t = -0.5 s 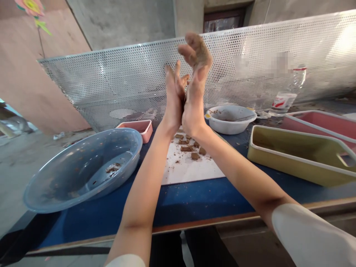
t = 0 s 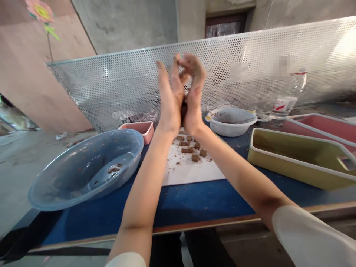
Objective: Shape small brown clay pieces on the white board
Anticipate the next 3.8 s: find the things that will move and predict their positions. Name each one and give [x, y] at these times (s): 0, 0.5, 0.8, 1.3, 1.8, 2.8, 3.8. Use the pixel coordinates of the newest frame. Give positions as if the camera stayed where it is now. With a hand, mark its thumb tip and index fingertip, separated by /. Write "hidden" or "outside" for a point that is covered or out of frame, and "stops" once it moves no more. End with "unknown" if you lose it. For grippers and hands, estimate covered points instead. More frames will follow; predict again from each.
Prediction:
small brown clay lump: [184, 106] [182, 135] [182, 148] [184, 155] [184, 154] [181, 153] [174, 152]
right hand: [182, 86]/[185, 44] [191, 85]/[183, 55] [181, 146]/[176, 133] [189, 161]/[188, 155] [191, 159]/[193, 155] [197, 151]/[205, 163] [192, 158]/[202, 166]

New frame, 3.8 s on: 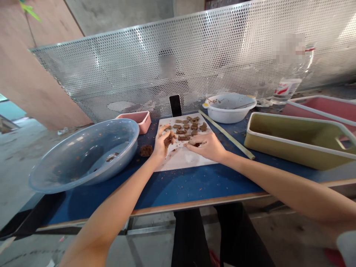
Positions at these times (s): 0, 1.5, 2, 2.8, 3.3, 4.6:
small brown clay lump: [169, 139] [170, 140] [170, 140] [171, 137] [176, 140] [173, 143]
left hand: [172, 131]/[169, 127] [173, 132]/[171, 128] [173, 132]/[171, 128] [181, 135]/[176, 129] [185, 138]/[183, 129] [177, 135]/[180, 133]
right hand: [185, 143]/[196, 151] [183, 142]/[191, 152] [190, 137]/[180, 127] [191, 144]/[186, 120] [185, 143]/[180, 140] [186, 142]/[183, 142]

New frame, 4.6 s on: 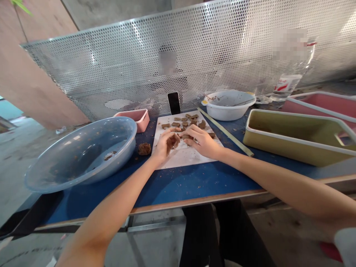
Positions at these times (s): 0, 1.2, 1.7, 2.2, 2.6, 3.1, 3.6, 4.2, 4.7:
small brown clay lump: [172, 141] [167, 137] [168, 139] [168, 141] [169, 142] [174, 146] [173, 137] [182, 134] [181, 136]
left hand: [176, 133]/[179, 131] [161, 123]/[177, 124] [160, 127]/[173, 129] unknown

